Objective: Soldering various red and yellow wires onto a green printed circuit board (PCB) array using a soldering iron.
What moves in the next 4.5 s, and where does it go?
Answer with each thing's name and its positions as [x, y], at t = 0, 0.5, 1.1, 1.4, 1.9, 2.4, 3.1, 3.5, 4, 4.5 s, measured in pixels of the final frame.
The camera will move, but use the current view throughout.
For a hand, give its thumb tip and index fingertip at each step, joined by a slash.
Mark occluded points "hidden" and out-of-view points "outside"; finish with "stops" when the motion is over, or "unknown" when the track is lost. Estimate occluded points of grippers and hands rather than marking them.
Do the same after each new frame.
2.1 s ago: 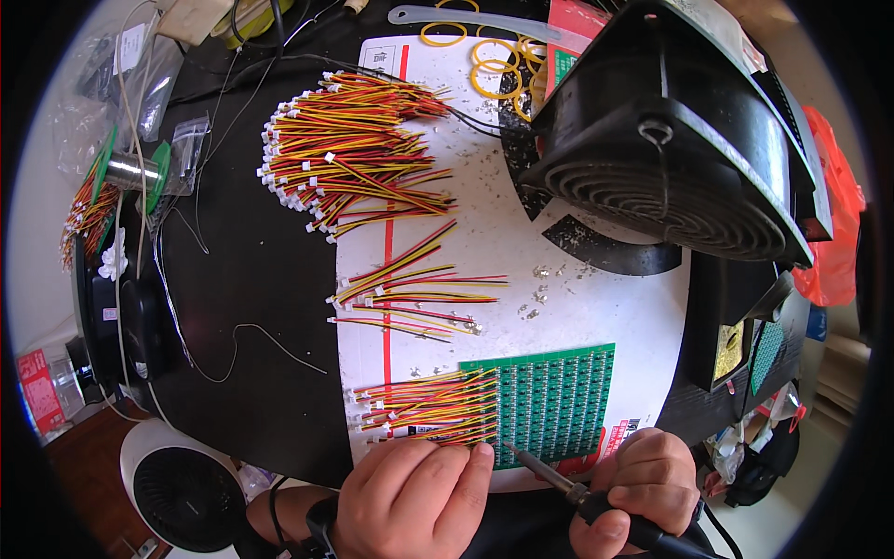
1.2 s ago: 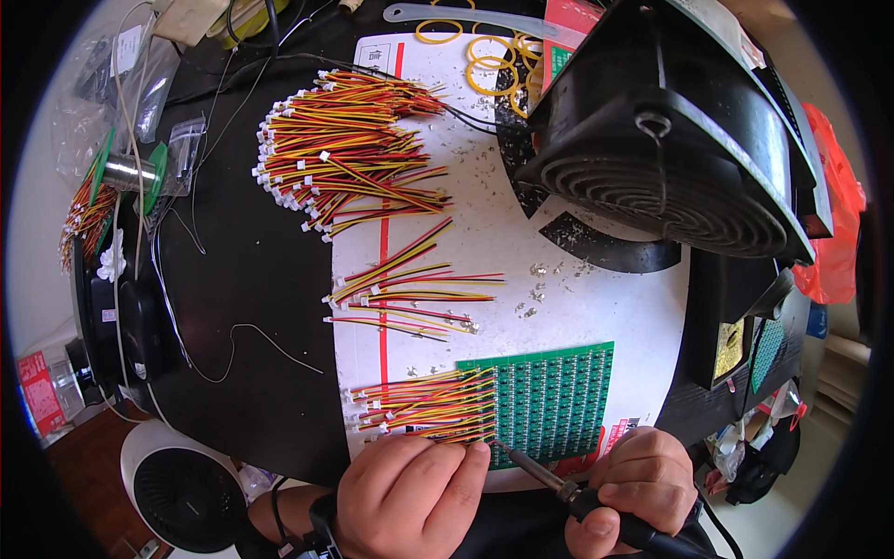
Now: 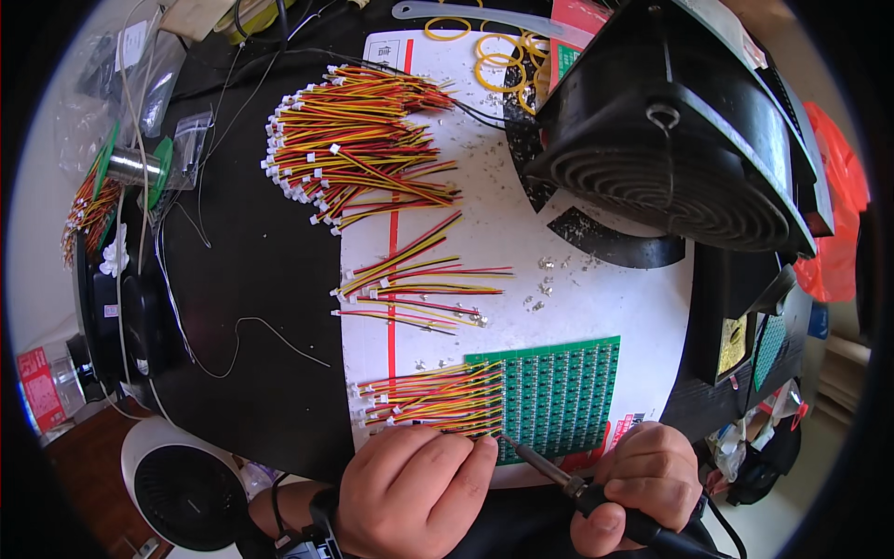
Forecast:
soldering iron: [590, 498] [602, 502] [593, 497] [603, 506] [627, 500] [641, 491] [632, 493] [612, 498] stops
red and yellow wire lead with white connector: [475, 435] [480, 438] [476, 437] [473, 436] [469, 429] [428, 461] hidden hidden hidden hidden
red and yellow wire lead with white connector: [395, 319] [395, 319] [395, 319] [395, 319] [395, 319] [393, 315] [445, 500] [461, 491] [443, 477] [417, 468]
left hand: [461, 456]/[487, 443] [467, 455]/[491, 443] [466, 455]/[489, 442] [465, 454]/[487, 442] [464, 455]/[475, 440] [330, 336]/[329, 330] [421, 479]/[428, 479] [459, 498]/[459, 490] [452, 490]/[451, 450] [429, 487]/[423, 449]
right hand: [590, 506]/[617, 488] [601, 508]/[628, 491] [592, 508]/[620, 489] [614, 523]/[634, 497] [659, 515]/[669, 487] [650, 508]/[663, 474] [638, 516]/[655, 479] [612, 516]/[636, 484] [617, 511]/[642, 480] [618, 509]/[641, 477]

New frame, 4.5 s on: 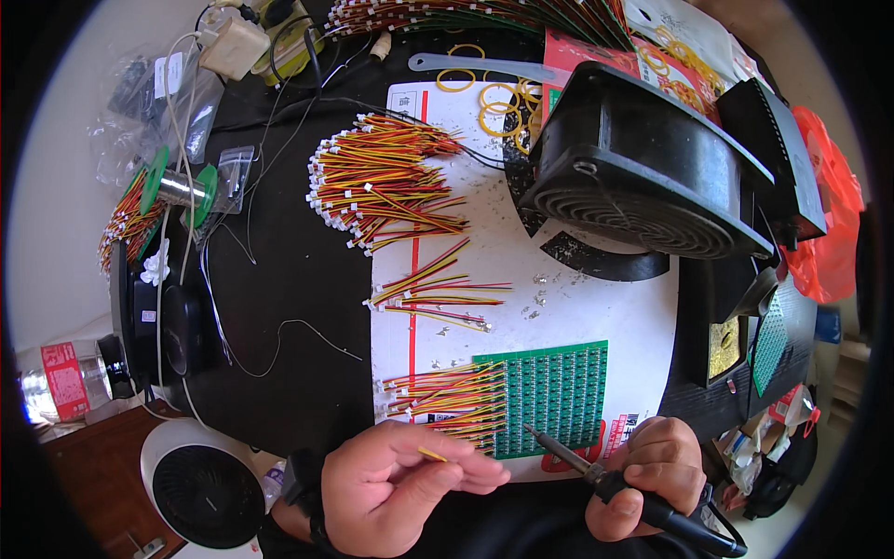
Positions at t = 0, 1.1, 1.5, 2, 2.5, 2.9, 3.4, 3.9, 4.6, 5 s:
soldering iron: [609, 485] [597, 489] [582, 485] [586, 488] [591, 491] [585, 486] [581, 488] [598, 495] [585, 486] [581, 485]
red and yellow wire lead with white connector: [433, 456] [490, 448] [487, 446] [486, 445] [488, 444] [486, 451] stops
left hand: [442, 473]/[439, 436] [477, 452]/[493, 444] [474, 450]/[493, 441] [475, 451]/[494, 438] [476, 452]/[494, 440] [472, 454]/[495, 443] [481, 452]/[487, 445] [487, 453]/[491, 444] [475, 454]/[491, 444] [478, 451]/[491, 441]
right hand: [612, 498]/[635, 472] [595, 502]/[623, 479] [578, 496]/[607, 476] unknown

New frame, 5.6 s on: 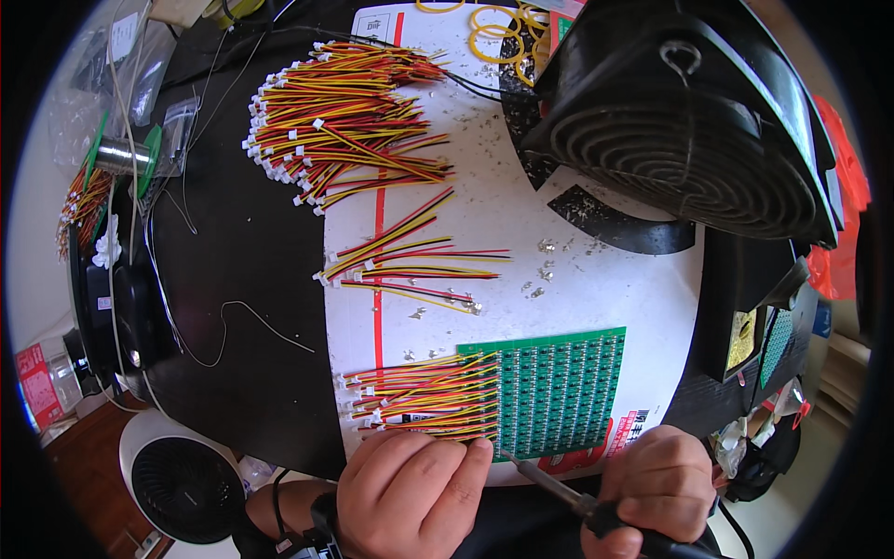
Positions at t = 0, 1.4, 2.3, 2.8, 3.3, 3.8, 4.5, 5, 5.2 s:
soldering iron: [601, 517] [670, 525] [687, 528] [650, 499] [642, 496] [634, 492] [633, 489] [643, 495] [638, 496]
red and yellow wire lead with white connector: [393, 252] [387, 255] [406, 384] [458, 461] [514, 455] [505, 414] [502, 412] [507, 426] [504, 426]
left hand: [470, 459]/[478, 448] [345, 330]/[333, 290] [395, 411]/[375, 406] [464, 450]/[478, 452] [491, 452]/[528, 451] [489, 438]/[515, 422] [495, 434]/[519, 420] [501, 443]/[525, 435] [501, 442]/[523, 436]
right hand: [602, 526]/[628, 500] outside/[705, 502] [696, 555]/[716, 505] [656, 520]/[680, 478] [640, 511]/[671, 481] [605, 499]/[651, 484] [630, 507]/[664, 478] [638, 510]/[674, 484] [634, 513]/[666, 485]

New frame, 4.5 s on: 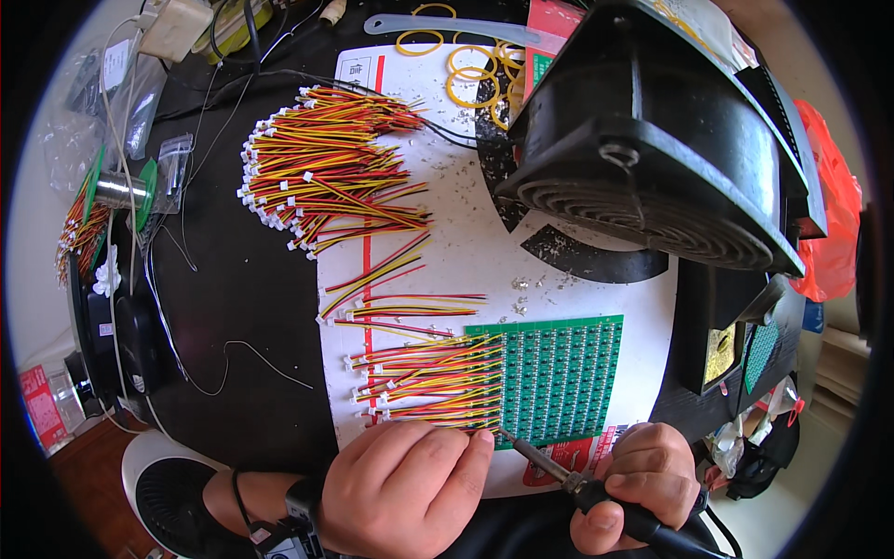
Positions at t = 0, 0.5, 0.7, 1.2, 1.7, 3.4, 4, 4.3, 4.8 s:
soldering iron: [590, 495] [601, 500] [596, 501] [588, 495] [588, 496] [625, 515] [619, 508] [614, 506] [612, 501]
red and yellow wire lead with white connector: [373, 279] [373, 279] [373, 279] [373, 279] [373, 279] [388, 279] [355, 278] [356, 384] [439, 452]
left hand: [464, 451]/[483, 438] [471, 459]/[490, 451] [471, 458]/[488, 452] [465, 453]/[483, 445] [467, 460]/[470, 441] [312, 332]/[314, 304] [298, 329]/[302, 299] [325, 391]/[330, 386] [434, 453]/[445, 447]
right hand: [587, 511]/[619, 484] [597, 514]/[630, 489] [593, 516]/[623, 490] [587, 511]/[617, 485] [585, 510]/[619, 483] [639, 529]/[657, 497] [623, 517]/[645, 487] stops

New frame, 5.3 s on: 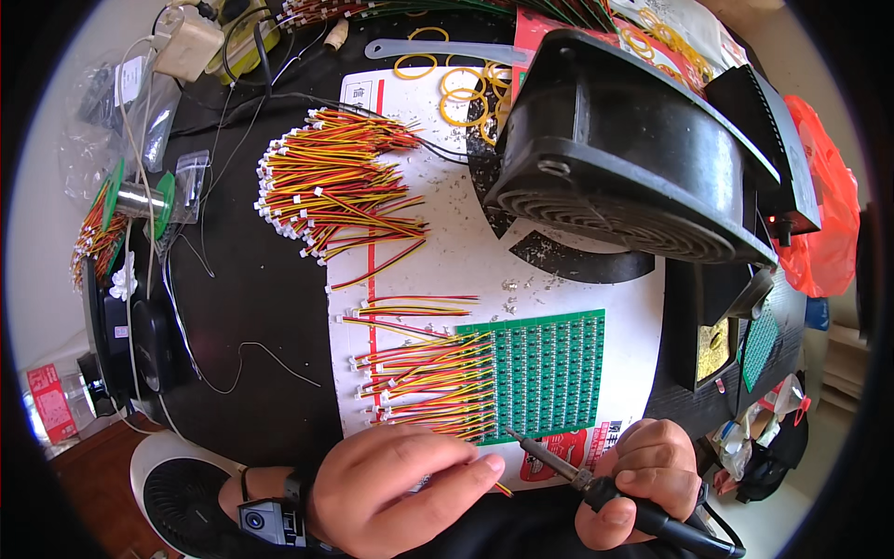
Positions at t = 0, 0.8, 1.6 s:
red and yellow wire lead with white connector: [496, 484] [472, 439] [468, 436]
left hand: [447, 460]/[487, 456] [468, 448]/[480, 444] [460, 451]/[481, 440]
right hand: [602, 505]/[631, 476] [582, 500]/[611, 478] [591, 505]/[621, 484]

